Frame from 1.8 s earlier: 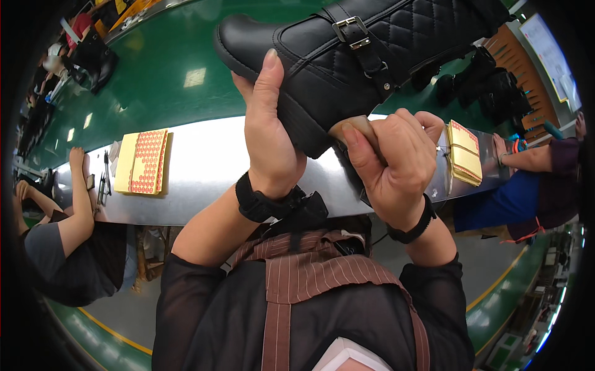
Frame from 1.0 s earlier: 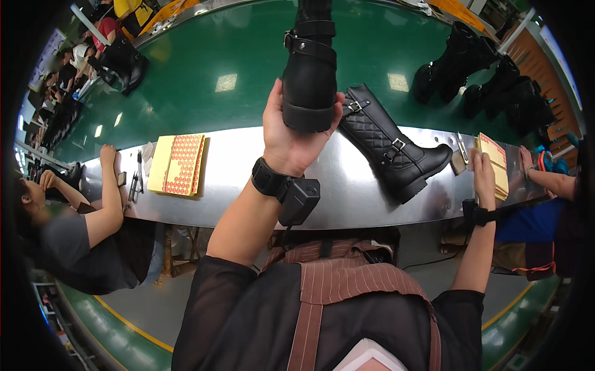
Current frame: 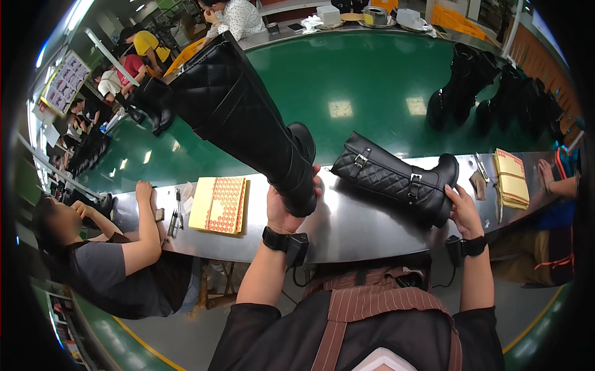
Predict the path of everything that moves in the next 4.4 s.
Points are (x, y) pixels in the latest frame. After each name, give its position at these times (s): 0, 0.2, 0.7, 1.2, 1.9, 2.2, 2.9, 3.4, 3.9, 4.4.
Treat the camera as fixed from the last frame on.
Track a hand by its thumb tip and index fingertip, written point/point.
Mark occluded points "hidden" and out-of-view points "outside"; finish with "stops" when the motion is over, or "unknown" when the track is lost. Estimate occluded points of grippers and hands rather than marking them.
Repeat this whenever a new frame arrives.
black quilted buckle boot: (256, 130) (268, 118) (348, 98) (346, 87) (381, 128) (422, 200) (420, 154) (393, 168) (333, 88) (305, 74)
black quilted buckle boot: (398, 181) (409, 134) (398, 96) (401, 87) (402, 183) (433, 274) (351, 126) (363, 120) (286, 69) (267, 67)
left hand: (280, 169)/(306, 161) (284, 163)/(312, 153) (309, 153)/(339, 144) (314, 155)/(342, 146) (323, 165)/(356, 159) (365, 183)/(388, 187) (395, 201)/(391, 173) (396, 184)/(382, 156) (319, 111)/(304, 106) (296, 91)/(281, 88)
right hand: (447, 187)/(449, 183) (448, 177)/(432, 171) (424, 154)/(406, 151) (425, 157)/(406, 148) (399, 188)/(414, 147) (423, 193)/(402, 170) (409, 194)/(405, 172) (444, 160)/(427, 164) (446, 138)/(442, 142) (439, 140)/(437, 145)

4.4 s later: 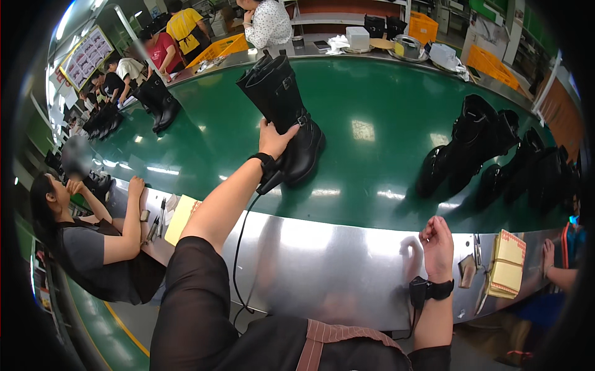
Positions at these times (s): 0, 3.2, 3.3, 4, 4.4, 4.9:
black quilted buckle boot: (294, 121) (305, 88) stops
black quilted buckle boot: (260, 100) (283, 83) stops
black quilted buckle boot: hidden (424, 162) (393, 208) (287, 320) (313, 301) (303, 334)
black quilted buckle boot: hidden (477, 175) (468, 245) (419, 262) (452, 301) (452, 301)
left hand: (295, 127)/(281, 119) (465, 134)/(459, 126) (465, 168)/(460, 153) (292, 336)/(274, 323) (278, 334)/(276, 323) outside
right hand: (437, 219)/(433, 224) (425, 229)/(435, 221) (417, 255)/(478, 210) (433, 247)/(437, 230) (478, 301)/(506, 286) (358, 295)/(358, 285)

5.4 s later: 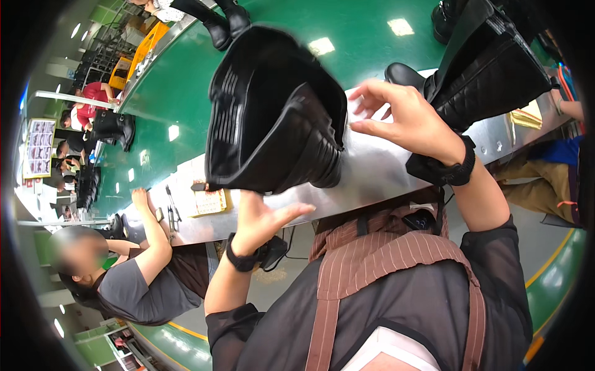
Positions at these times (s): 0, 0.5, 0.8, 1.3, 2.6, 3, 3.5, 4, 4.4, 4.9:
black quilted buckle boot: (279, 121) (273, 120) (270, 115) (288, 117) (239, 117) stops
black quilted buckle boot: (474, 74) (474, 74) (474, 74) (474, 74) (470, 75) (461, 72) (450, 74) (448, 74) (466, 58) (448, 59)
left hand: (309, 209)/(263, 154) (332, 176)/(324, 156) (328, 173)/(322, 155) (327, 167)/(324, 152) (406, 133)/(378, 84) (405, 34)/(407, 47) (392, 141)/(386, 136) (407, 133)/(403, 154) (458, 72)/(467, 121) (452, 69)/(455, 109)
right hand: (357, 128)/(353, 106) (338, 158)/(347, 163) (333, 156)/(344, 168) (338, 145)/(347, 163) (532, 124)/(525, 120) (536, 140)/(534, 127) (455, 145)/(463, 98) (417, 147)/(416, 121) (414, 144)/(413, 107) (520, 102)/(540, 60)

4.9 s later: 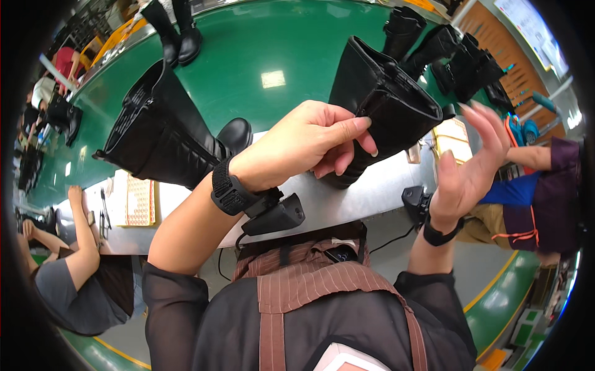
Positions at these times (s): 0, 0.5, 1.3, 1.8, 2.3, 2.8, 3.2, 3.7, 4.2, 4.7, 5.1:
black quilted buckle boot: (167, 134) (167, 134) (167, 134) (180, 140) (182, 118) (265, 149) (234, 38) (225, 41) (229, 44) (228, 43) (224, 40)
black quilted buckle boot: (377, 111) (381, 104) (368, 120) (354, 122) (383, 120) (332, 154) (299, 47) (293, 43) (294, 39) (297, 39) (301, 42)
left hand: (376, 122)/(373, 157) (383, 106)/(379, 145) (236, 215)/(225, 217) (237, 155)/(238, 142) (256, 146)/(260, 120) (231, 104)/(266, 101) (223, 108)/(245, 96) (216, 110)/(236, 100) (217, 108)/(237, 98) (220, 109)/(231, 100) (219, 109)/(228, 99)
right hand: (440, 151)/(470, 115) (410, 120)/(464, 77) (344, 185)/(340, 146) (316, 153)/(310, 138) (318, 151)/(316, 128) (329, 90)/(301, 93) (321, 96)/(297, 93) (327, 97)/(311, 93) (327, 93)/(311, 92) (328, 96)/(315, 93) (329, 99)/(316, 95)

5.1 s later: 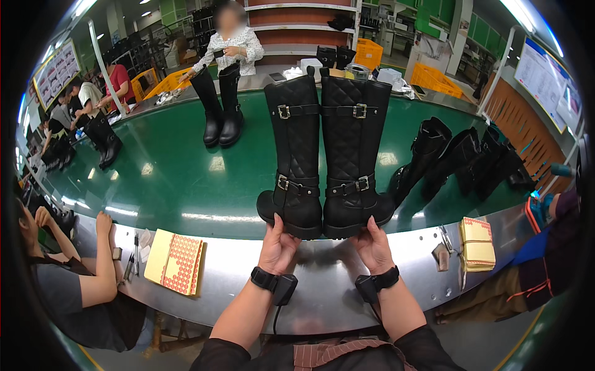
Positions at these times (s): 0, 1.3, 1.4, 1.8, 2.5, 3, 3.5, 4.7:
black quilted buckle boot: (296, 162) (406, 302) (407, 296) (421, 241) (389, 220) (392, 248) (397, 243) (293, 109)
black quilted buckle boot: (353, 160) (440, 309) (446, 297) (437, 262) (405, 233) (341, 232) (376, 220) (268, 120)
left hand: (276, 216)/(282, 204) (338, 268)/(349, 251) (337, 268)/(346, 244) (330, 263)/(335, 244) (337, 257)/(320, 219) (346, 281)/(339, 240) (375, 276)/(408, 228) (283, 87)/(277, 80)
right hand: (373, 218)/(361, 211) (425, 282)/(406, 258) (415, 280)/(411, 250) (407, 269)/(420, 246) (381, 250)/(395, 237) (375, 288)/(387, 264) (359, 303)/(388, 261) (403, 290)/(403, 288)

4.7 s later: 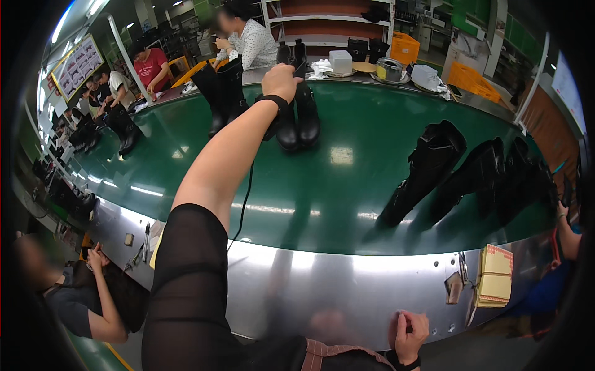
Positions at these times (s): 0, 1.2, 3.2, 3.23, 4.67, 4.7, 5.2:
black quilted buckle boot: (307, 107) (304, 128) (297, 97) (298, 98) (281, 100) stops
black quilted buckle boot: (285, 116) (264, 103) stops
left hand: (299, 81)/(293, 73) (356, 276)/(387, 252) (319, 151)/(314, 143) (321, 151)/(315, 144) (327, 244)/(329, 240) (328, 242)/(330, 240) (317, 238)/(322, 238)
right hand: (403, 317)/(404, 315) (400, 314)/(401, 316) (406, 316)/(406, 318) (406, 316)/(407, 318) (378, 265)/(368, 264) (376, 264)/(366, 263) (378, 257)/(366, 257)

